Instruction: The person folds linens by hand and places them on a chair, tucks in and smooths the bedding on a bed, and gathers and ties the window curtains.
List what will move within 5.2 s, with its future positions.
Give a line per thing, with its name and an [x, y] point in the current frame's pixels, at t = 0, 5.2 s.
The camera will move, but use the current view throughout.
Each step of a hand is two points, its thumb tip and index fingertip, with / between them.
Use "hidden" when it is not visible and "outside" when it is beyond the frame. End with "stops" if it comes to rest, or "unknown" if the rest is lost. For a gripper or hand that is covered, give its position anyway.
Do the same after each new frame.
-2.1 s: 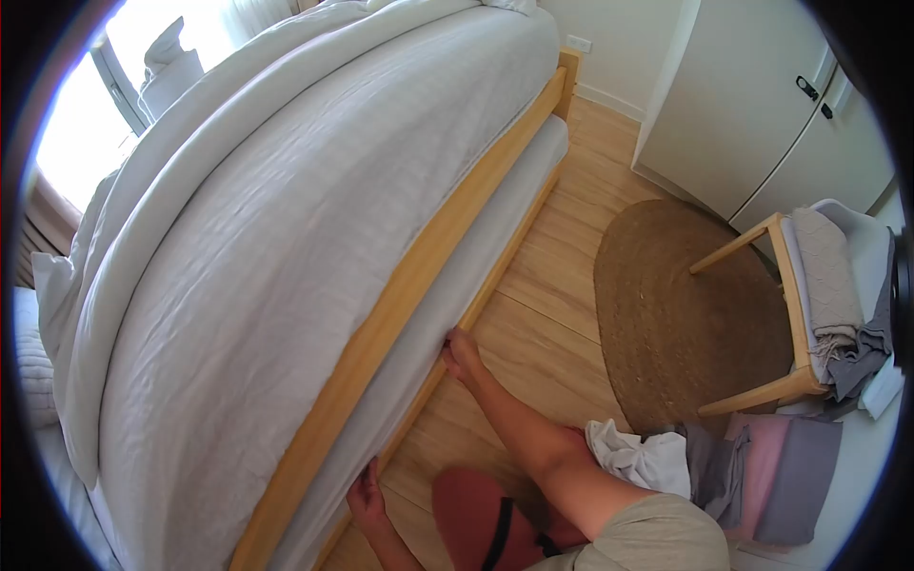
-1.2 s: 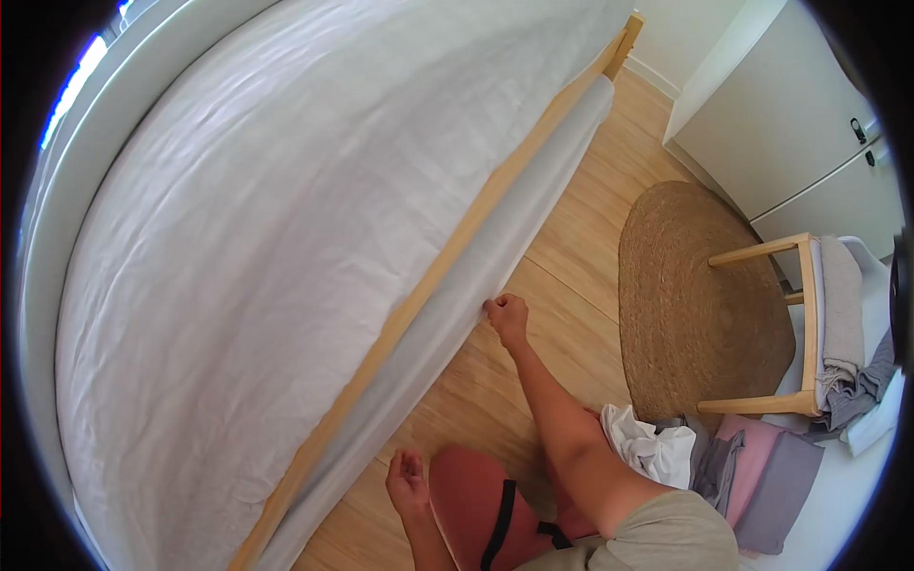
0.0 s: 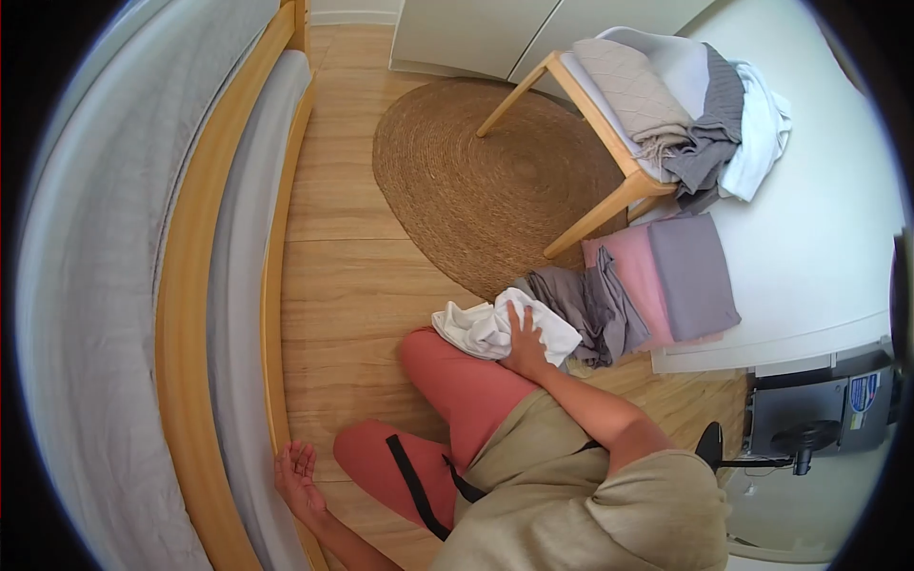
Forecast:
folded purple sheet: [600, 310] [719, 274]
right hand: [495, 360]/[509, 301] [736, 303]/[749, 311]

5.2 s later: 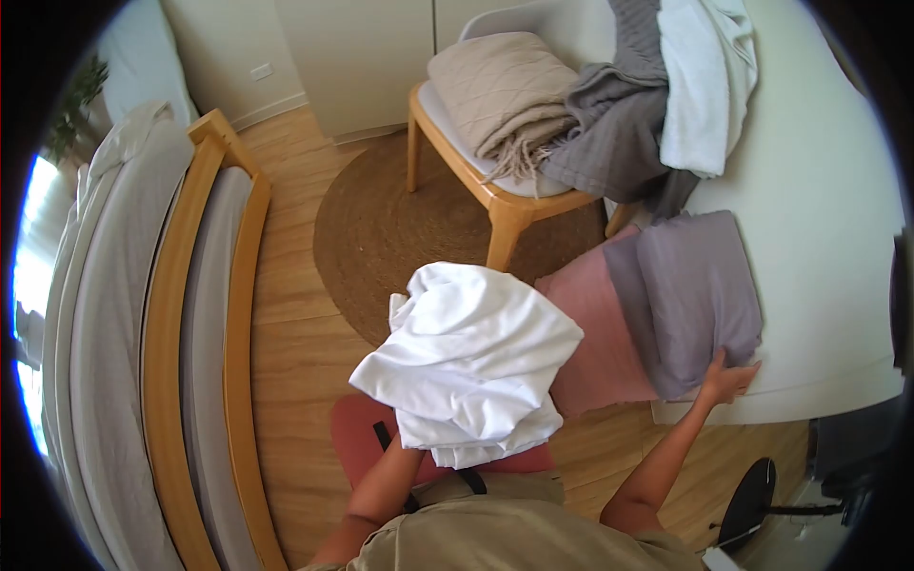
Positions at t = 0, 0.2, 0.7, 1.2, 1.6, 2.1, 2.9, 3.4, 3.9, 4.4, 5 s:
loosely folded white sheet: hidden hidden [541, 334] [472, 378] [476, 281] [518, 70] stops
folded white pillowcases: hidden hidden [454, 402] [394, 412] [394, 412] [432, 404] [410, 369] [388, 210] [494, 103] [489, 117] hidden
stack of folded gray linens: hidden hidden hidden hidden hidden [416, 354] [416, 354] [416, 354] [416, 354] [395, 287] [442, 384]
right hand: [725, 342]/[749, 350] [639, 343]/[660, 309] [562, 324]/[558, 320] [444, 438]/[466, 346] [511, 258]/[514, 225] [548, 79]/[563, 74] [497, 340]/[501, 330] [482, 356]/[486, 347] [475, 360]/[477, 354] [435, 308]/[431, 287] [464, 442]/[459, 409]

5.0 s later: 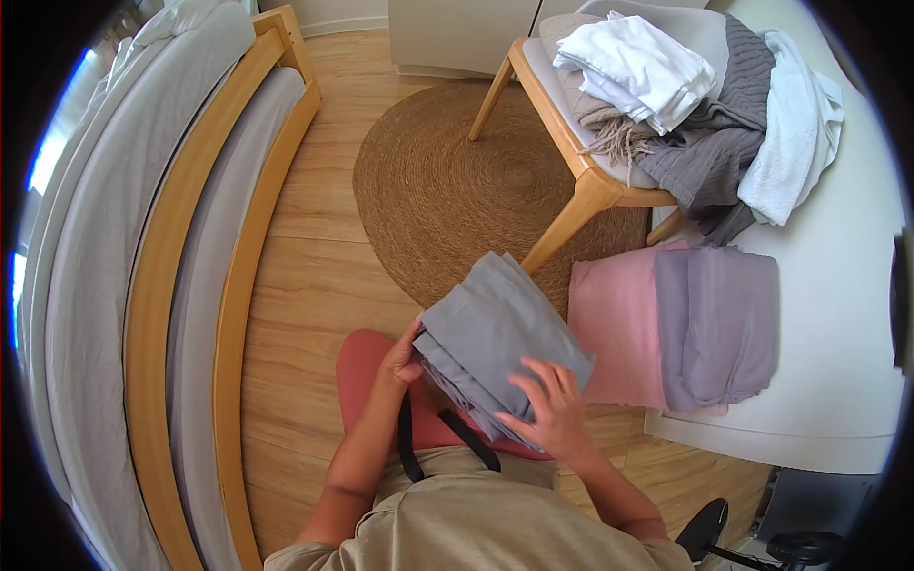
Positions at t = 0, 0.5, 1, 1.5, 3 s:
stack of folded gray linens: [497, 343] [495, 364] [497, 358] [503, 356] [770, 323]
left hand: [416, 311]/[441, 309] [457, 363]/[463, 336] [458, 366]/[466, 348] [403, 338]/[435, 325] [756, 279]/[747, 253]
right hand: [511, 409]/[520, 373] [533, 354]/[532, 333] [549, 354]/[542, 319] [560, 387]/[587, 371] [749, 383]/[744, 390]

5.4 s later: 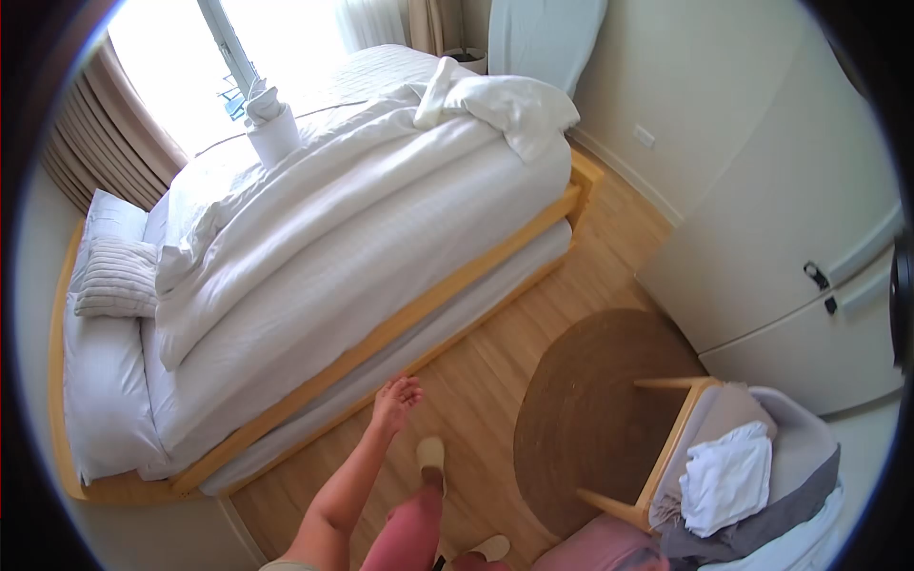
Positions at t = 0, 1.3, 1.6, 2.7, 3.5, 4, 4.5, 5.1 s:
white duvet: [336, 186] [336, 186] [336, 186] [290, 196] [288, 163] [317, 184] [303, 191] [309, 258]
white spray bottle: hidden [434, 94] [434, 94] [434, 94] [397, 63] [407, 88] stops
left hand: [409, 379]/[410, 371] [358, 333]/[368, 325] [303, 349]/[312, 341] [178, 271]/[177, 248] [179, 377]/[174, 365] [180, 403]/[177, 382] [183, 452]/[172, 439] [240, 485]/[230, 485]
right hand: [650, 557]/[662, 553] [466, 158]/[462, 150] [392, 274]/[382, 275] [302, 168]/[305, 166] [381, 58]/[391, 63] [404, 97]/[402, 71] [541, 68]/[540, 56] [557, 281]/[570, 284]

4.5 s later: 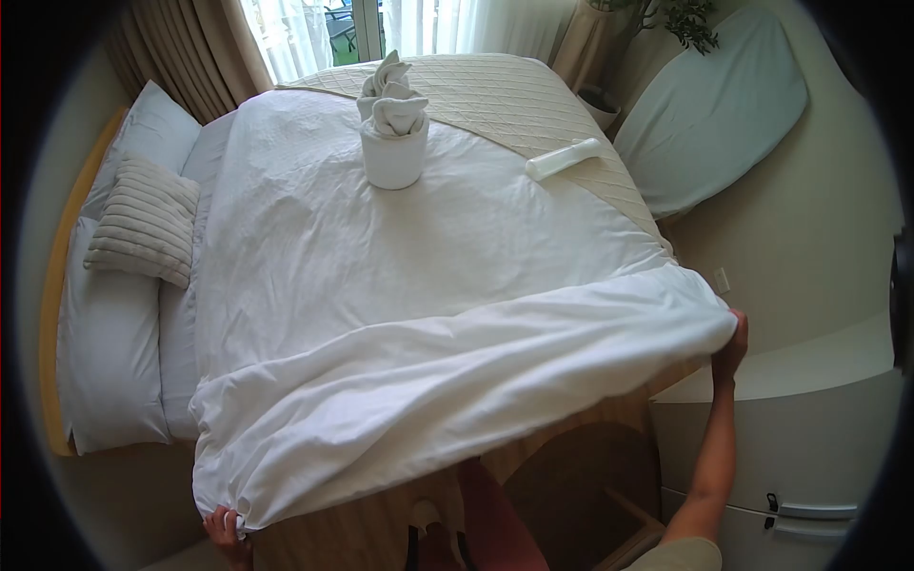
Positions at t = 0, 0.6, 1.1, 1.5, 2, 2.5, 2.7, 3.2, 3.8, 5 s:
white duvet: [436, 314] [386, 309] [389, 317] [404, 335] [409, 337] [392, 304] [386, 288] [385, 274] [525, 261] [632, 295]
cream knitted bed throw: [507, 103] [507, 103] [507, 103] [507, 103] [507, 103] [507, 103] [507, 103] [507, 103] [507, 103] [562, 154]
left hand: [242, 524]/[232, 514] [259, 504]/[246, 499] [229, 427]/[234, 435] [228, 425]/[228, 431] [214, 431]/[215, 441] [190, 367]/[191, 373] [192, 335]/[198, 346] [198, 339]/[198, 344] [461, 318]/[469, 299] [680, 252]/[682, 249]
right hand: [720, 319]/[728, 309] [601, 435]/[606, 433] [574, 378]/[557, 372] [634, 430]/[626, 424] [607, 426]/[606, 439] [459, 265]/[457, 262] [433, 253]/[433, 251] [416, 256]/[419, 258] [642, 390]/[656, 389] [689, 333]/[688, 339]

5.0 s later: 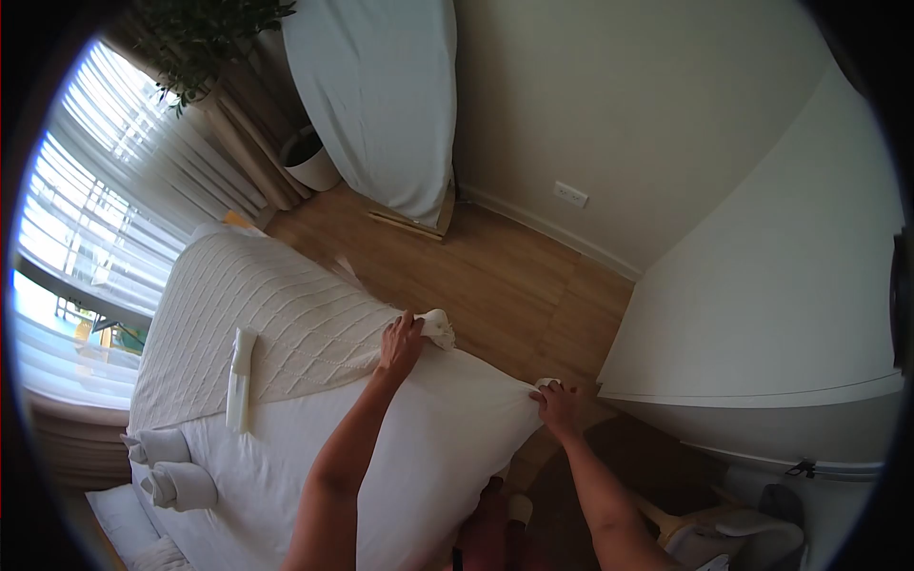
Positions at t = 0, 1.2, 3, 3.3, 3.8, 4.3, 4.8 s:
white duvet: [400, 457] [295, 491] stops
cream knitted bed throw: [264, 321] [199, 324] stops
left hand: [420, 334]/[421, 325] [507, 461]/[504, 444] unknown
right hand: [532, 392]/[539, 391] [535, 455]/[540, 449] outside outside outside outside outside

